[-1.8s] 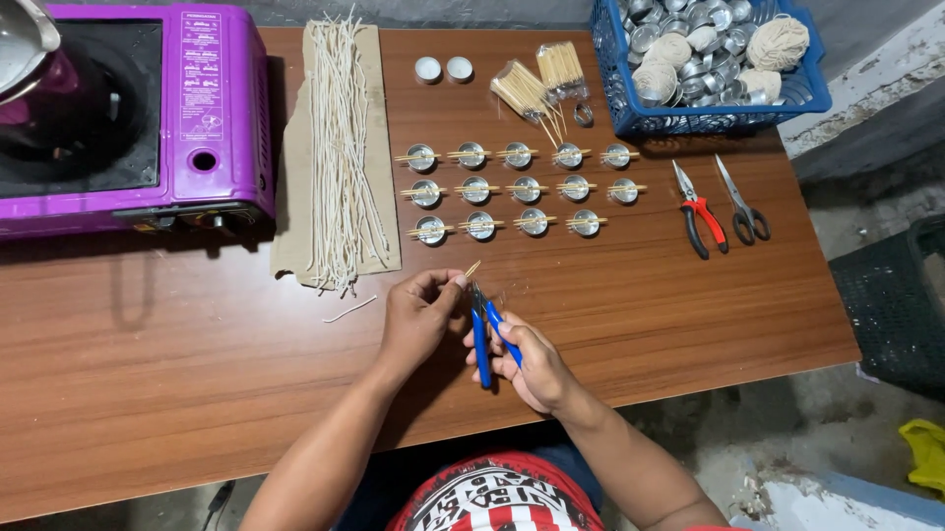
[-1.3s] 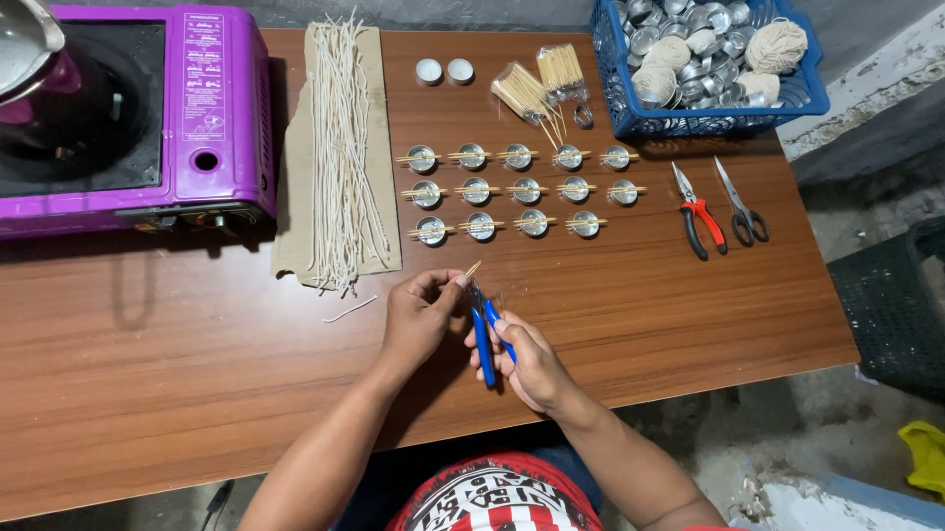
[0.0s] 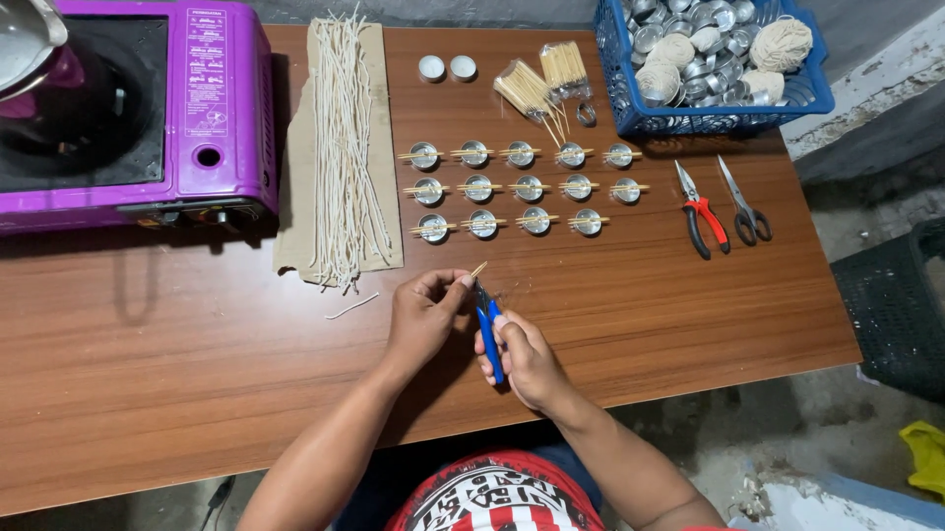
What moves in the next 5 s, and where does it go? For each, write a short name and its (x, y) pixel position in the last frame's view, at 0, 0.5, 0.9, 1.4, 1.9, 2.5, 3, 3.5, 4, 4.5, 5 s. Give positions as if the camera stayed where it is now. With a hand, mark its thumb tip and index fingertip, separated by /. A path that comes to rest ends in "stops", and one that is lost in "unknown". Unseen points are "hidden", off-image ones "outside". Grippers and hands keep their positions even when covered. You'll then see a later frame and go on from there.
blue-handled wire cutters: (489, 326) (494, 326) (581, 297) (668, 232) (661, 234) (664, 244) stops
right hand: (495, 317)/(496, 338) (507, 324)/(497, 340) (592, 305)/(580, 306) (656, 243)/(684, 230) (643, 247)/(674, 233) (496, 291)/(488, 288) (490, 279)/(484, 281) stops

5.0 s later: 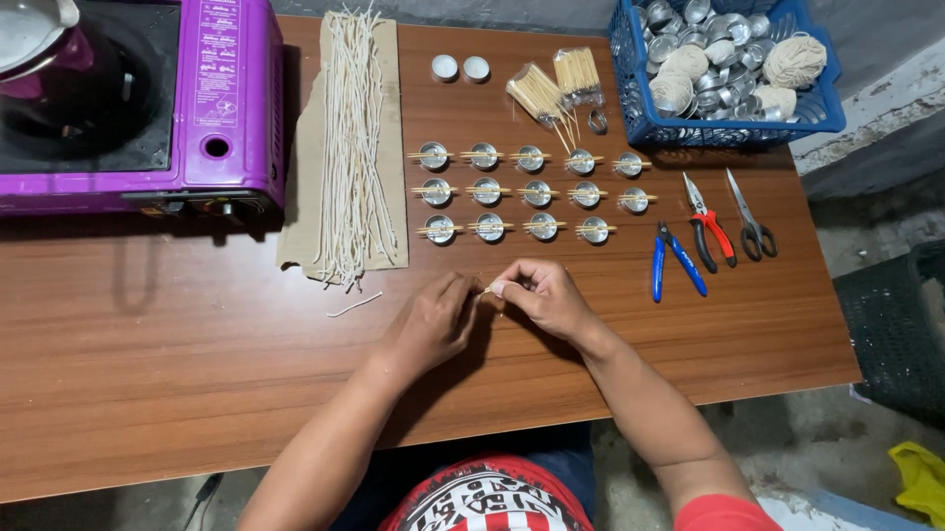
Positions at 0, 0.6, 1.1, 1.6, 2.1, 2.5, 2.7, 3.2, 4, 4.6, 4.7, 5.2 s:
red and black needle-nose pliers: (704, 217) (704, 217) (704, 217) (704, 217) (704, 217) (704, 217) (704, 217) (710, 217) (736, 200) (515, 329) (510, 330) (506, 329)
pair of wooden toothpicks: (487, 289) (487, 290) (488, 290) (490, 290) (491, 293) (488, 291) (492, 288) (483, 281) (472, 268) (470, 274) stops
left hand: (476, 302)/(478, 291) (481, 300)/(477, 291) (484, 294)/(477, 288) (486, 299)/(488, 290) (488, 300)/(490, 294) (477, 297)/(480, 294) (482, 301)/(483, 297) (468, 292)/(472, 289) (467, 277)/(465, 283) (465, 276)/(449, 290) (464, 276)/(449, 290) (464, 284)/(459, 294)
right hand: (494, 289)/(488, 286) (496, 290)/(491, 289) (499, 287)/(492, 286) (498, 286)/(494, 287) (498, 291)/(493, 291) (502, 289)/(499, 289) (507, 281)/(503, 269) (695, 215)/(719, 205) (726, 207)/(721, 214) (519, 345)/(503, 344) (513, 344)/(501, 344) (509, 349)/(507, 359)

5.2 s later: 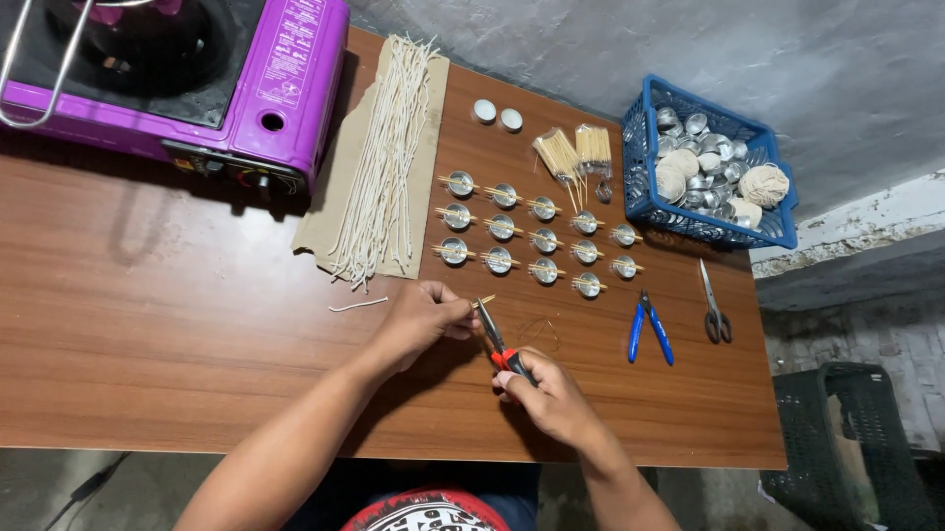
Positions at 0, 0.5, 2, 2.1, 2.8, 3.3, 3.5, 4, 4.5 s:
right hand: (503, 377)/(498, 386) (502, 374)/(492, 382) (496, 379)/(510, 394) (500, 375)/(513, 393) (504, 375)/(514, 392) (495, 379)/(512, 391) (500, 370)/(508, 390) (496, 371)/(506, 387) (493, 378)/(517, 388)

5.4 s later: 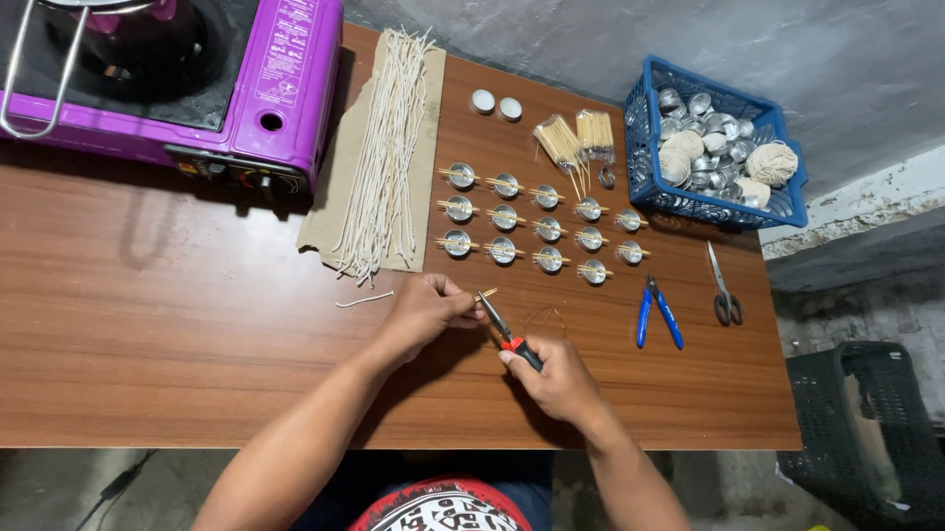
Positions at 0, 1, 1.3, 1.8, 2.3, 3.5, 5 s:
red and black needle-nose pliers: (514, 344) (566, 335) (693, 273) stops
pair of wooden toothpicks: (481, 296) (478, 288) (479, 288) (485, 293) (506, 313) (517, 335) (501, 324)
left hand: (481, 301)/(473, 306) (474, 295)/(466, 300) (475, 295)/(465, 298) (479, 299)/(470, 301) (499, 320)/(495, 330) (505, 347)/(499, 346) (487, 335)/(490, 330)
right hand: (507, 362)/(525, 378) (564, 352)/(553, 361) (679, 279)/(695, 286) (683, 285)/(694, 289) (689, 280)/(697, 289) (534, 344)/(528, 338) (509, 336)/(504, 332)

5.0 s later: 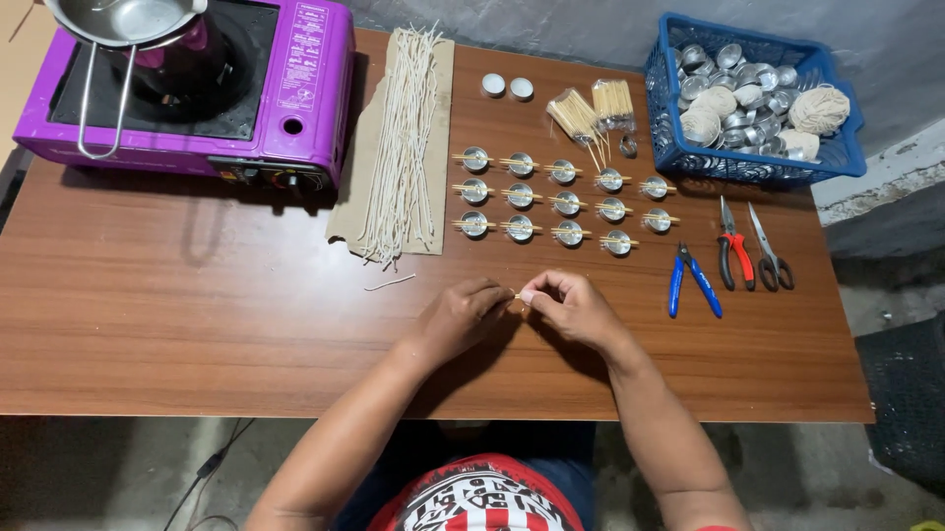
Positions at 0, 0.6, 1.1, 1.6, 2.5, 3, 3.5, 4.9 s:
pair of wooden toothpicks: (517, 295) (517, 284) (518, 273) (506, 311) (641, 240) (508, 250) (503, 268) (503, 285)
short piece of white wick: hidden hidden hidden (466, 289) (471, 267) (486, 248) (486, 262) hidden
left hand: (505, 307)/(507, 301) (502, 289)/(505, 294) (503, 281)/(506, 279) (464, 289)/(466, 284) (469, 270)/(467, 268) (481, 253)/(471, 239) (483, 268)/(470, 257) (490, 291)/(465, 275)
right hand: (525, 306)/(520, 302) (531, 285)/(529, 282) (532, 272)/(526, 271) (522, 306)/(518, 311) (656, 249)/(656, 248) (526, 248)/(527, 255) (518, 266)/(519, 274) (516, 284)/(516, 287)

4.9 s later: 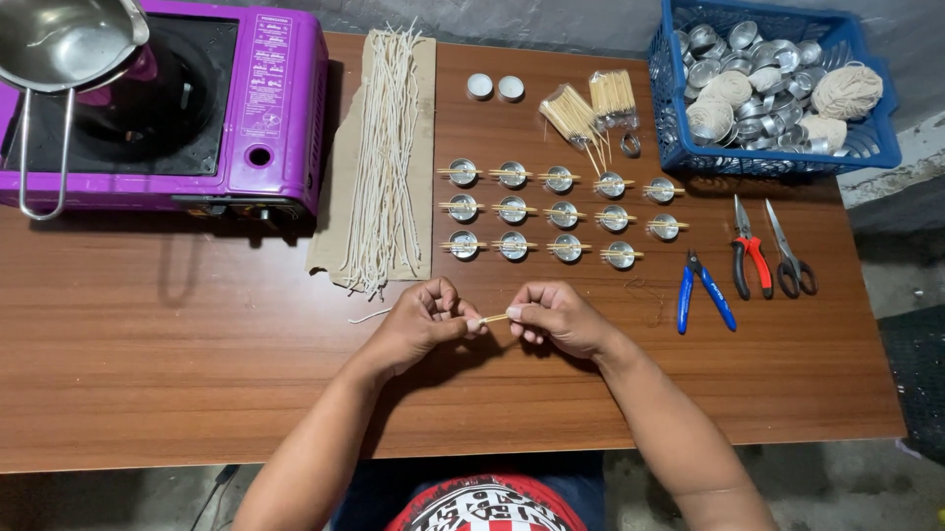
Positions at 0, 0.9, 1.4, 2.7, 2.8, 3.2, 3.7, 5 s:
left hand: (481, 326)/(454, 309) (477, 321)/(450, 304) (479, 328)/(449, 309) (477, 324)/(444, 306) (478, 327)/(445, 309) (479, 330)/(446, 310) (478, 334)/(448, 311) (472, 314)/(476, 303)

